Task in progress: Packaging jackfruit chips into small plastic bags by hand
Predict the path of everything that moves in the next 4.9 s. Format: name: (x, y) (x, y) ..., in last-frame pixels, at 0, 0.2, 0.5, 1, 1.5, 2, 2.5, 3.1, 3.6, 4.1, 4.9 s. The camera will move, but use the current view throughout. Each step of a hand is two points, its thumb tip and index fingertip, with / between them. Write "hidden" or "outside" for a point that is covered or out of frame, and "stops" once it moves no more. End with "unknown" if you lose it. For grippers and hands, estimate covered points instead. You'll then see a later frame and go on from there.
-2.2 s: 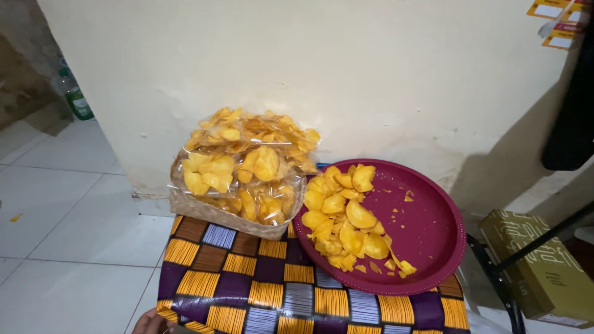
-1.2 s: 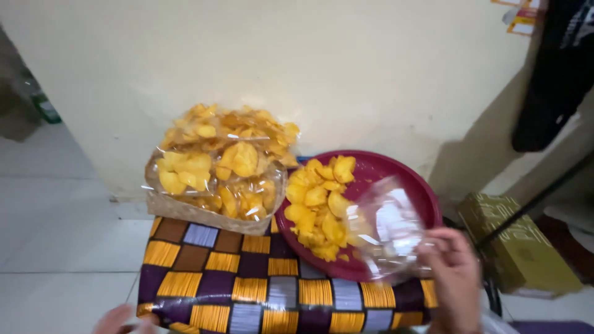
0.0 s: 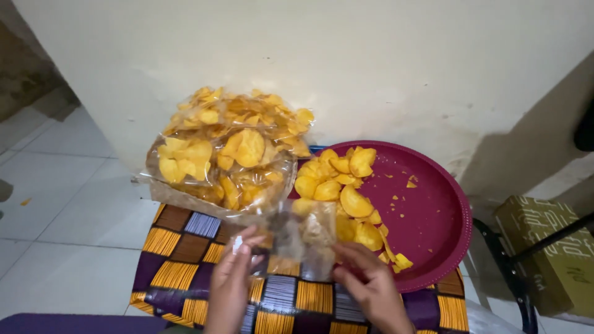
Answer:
small clear plastic bag: (311, 237) (338, 221) (327, 230) (311, 250) (343, 268) (343, 280) (318, 258) (295, 270) (301, 260) (308, 263) (340, 272)
small clear plastic bag: (274, 243) (243, 244) (253, 250) stops
large round yellow jackfruit chip: (368, 236) (368, 236) (368, 236) (368, 236) (368, 236) (368, 236) (368, 236) (367, 236) (380, 207) (366, 209) (340, 250)
left hand: (247, 243)/(268, 239) (232, 258)/(220, 234) (284, 256)/(273, 229) (297, 252)/(309, 236) (313, 285)/(305, 246) (321, 291)/(319, 257) (316, 252)/(304, 230) (295, 259)/(289, 234) (304, 251)/(303, 230) (317, 254)/(316, 233) (336, 256)/(335, 233)
right hand: (336, 270)/(330, 246) (362, 256)/(365, 237) (349, 280)/(351, 246) (350, 259)/(351, 258) (380, 249)/(377, 255) (380, 254)/(379, 259) (396, 242)/(403, 234) (377, 236)/(375, 233) (401, 211)/(402, 208) (387, 214)/(387, 210) (358, 247)/(355, 242)

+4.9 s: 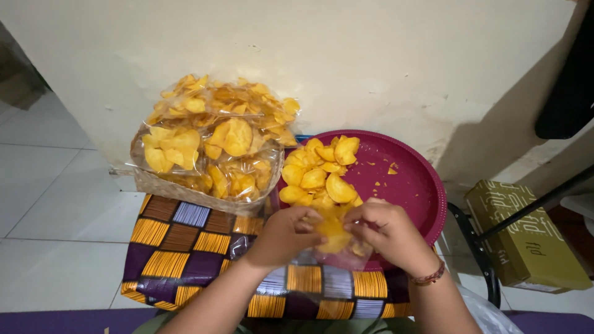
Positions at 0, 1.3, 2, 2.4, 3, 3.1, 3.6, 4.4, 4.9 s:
small clear plastic bag: (332, 252) (308, 204) (307, 212) (308, 217) (304, 218) (306, 214) (301, 209) (308, 220) (304, 218)
large round yellow jackfruit chip: (332, 232) (302, 223) (299, 230) (303, 238) (304, 237) (301, 234) (294, 231) (302, 241) (302, 241)
oval yellow jackfruit chip: (340, 188) hidden (373, 165) (324, 193) (302, 210) (298, 208) (288, 210) (303, 219) (301, 218)
pale yellow jackfruit chip piece: hidden hidden hidden hidden (344, 233) (344, 233) (344, 233) (308, 204) (291, 200)
left hand: (328, 237)/(327, 217) (290, 226)/(293, 206) (290, 224)/(296, 214) (296, 230)/(305, 219) (296, 225)/(303, 219) (291, 222)/(297, 216) (283, 221)/(285, 209) (300, 231)/(300, 216) (298, 229)/(302, 218)
right hand: (349, 228)/(346, 224) (343, 213)/(327, 198) (383, 168)/(383, 161) (335, 193)/(337, 194) (344, 190)/(332, 181) (372, 182)/(363, 171) (358, 243)/(363, 232) (329, 206)/(324, 198) (333, 197)/(327, 189)

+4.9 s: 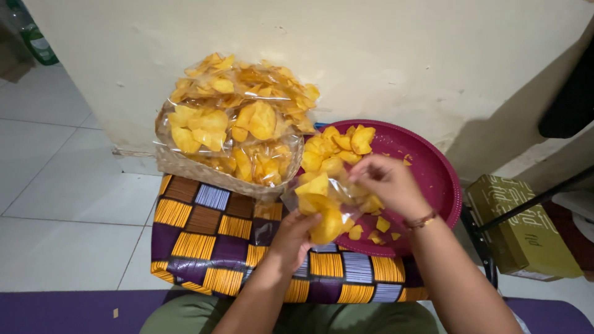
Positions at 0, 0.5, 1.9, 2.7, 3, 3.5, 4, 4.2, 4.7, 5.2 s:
pale yellow jackfruit chip piece: (314, 186) (296, 182) (305, 189) (307, 190) (304, 190) (294, 189) (293, 187) (293, 187) (293, 188) (299, 188)
small yellow jackfruit chip piece: (382, 225) (382, 225) (382, 225) (355, 185) (340, 202) (335, 206) (333, 206) (335, 207) (334, 207) (338, 211)
left hand: (320, 214)/(322, 204) (310, 206)/(308, 195) (319, 213)/(319, 198) (319, 213)/(321, 202) (317, 214)/(320, 203) (311, 202)/(312, 186) (308, 214)/(301, 187) (308, 212)/(303, 188) (308, 213)/(301, 189) (314, 215)/(313, 193)
right hand: (357, 184)/(352, 176) (378, 227)/(373, 224) (399, 201)/(392, 198) (363, 189)/(357, 182) (363, 175)/(357, 170) (378, 223)/(381, 217) (375, 216)/(373, 219) (376, 218)/(371, 220) (382, 237)/(381, 240) (359, 177)/(354, 167)

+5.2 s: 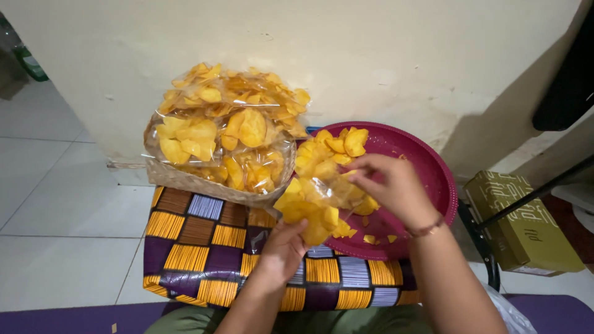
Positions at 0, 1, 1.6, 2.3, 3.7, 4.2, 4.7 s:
small clear plastic bag: (314, 206) (314, 205) (306, 209) (317, 205) (356, 244) (356, 229) (341, 204)
thin yellow jackfruit chip piece: (374, 204) (371, 204) (333, 174) hidden hidden hidden hidden
left hand: (307, 222)/(306, 198) (306, 222)/(302, 200) (303, 221)/(315, 210) (310, 217)/(313, 203) (330, 214)/(340, 215) (328, 217)/(324, 218) (334, 211)/(316, 204)
right hand: (351, 180)/(345, 171) (380, 206)/(382, 206) (342, 176)/(337, 175) (335, 208)/(322, 196) (376, 224)/(369, 217) (380, 227)/(375, 218) (364, 215)/(364, 226)

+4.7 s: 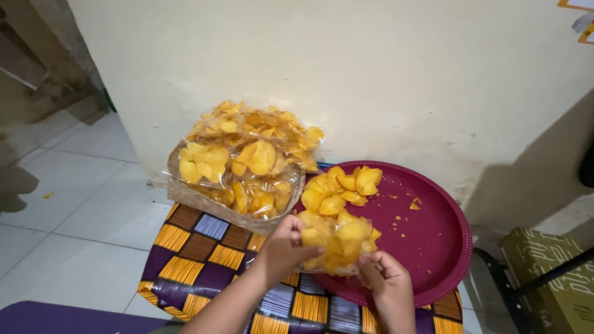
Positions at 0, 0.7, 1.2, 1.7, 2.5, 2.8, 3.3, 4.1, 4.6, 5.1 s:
small clear plastic bag: (336, 243) (234, 73) (253, 95) (247, 98) stops
small clear plastic bag: (254, 254) (254, 254) (254, 254) (254, 254) (328, 249) (328, 253) (342, 262) (365, 271) (367, 270) (362, 255)
left hand: (323, 248)/(309, 239) (230, 74)/(202, 64) (249, 102)/(226, 83) (271, 229)/(267, 225) (320, 240)/(310, 246) (325, 253)/(327, 230) (323, 242)/(326, 210) (360, 239)/(368, 228) (359, 244)/(349, 232) (348, 230)/(353, 227)
right hand: (360, 258)/(359, 270) (368, 257)/(366, 255) (368, 262)/(365, 259) (361, 263)/(364, 277) (338, 270)/(355, 239) (359, 266)/(365, 252) (372, 266)/(386, 242) (398, 257)/(413, 240) (395, 256)/(410, 242) (394, 253)/(406, 240)

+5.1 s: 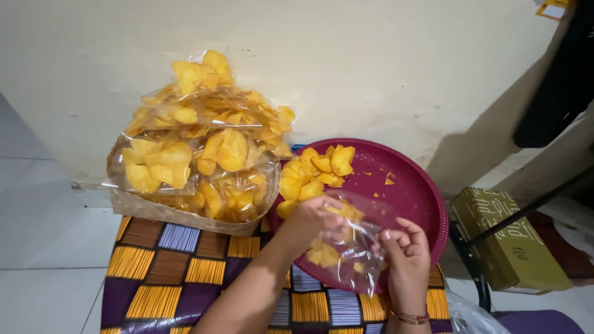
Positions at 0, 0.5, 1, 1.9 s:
small clear plastic bag: (353, 241) (339, 225) (333, 246) (334, 238)
left hand: (341, 221)/(345, 216) (326, 205)/(324, 187) (336, 227)/(342, 202) (332, 215)/(338, 193)
right hand: (385, 235)/(394, 220) (378, 237)/(379, 227) (351, 230)/(353, 226) (353, 225)/(347, 232)

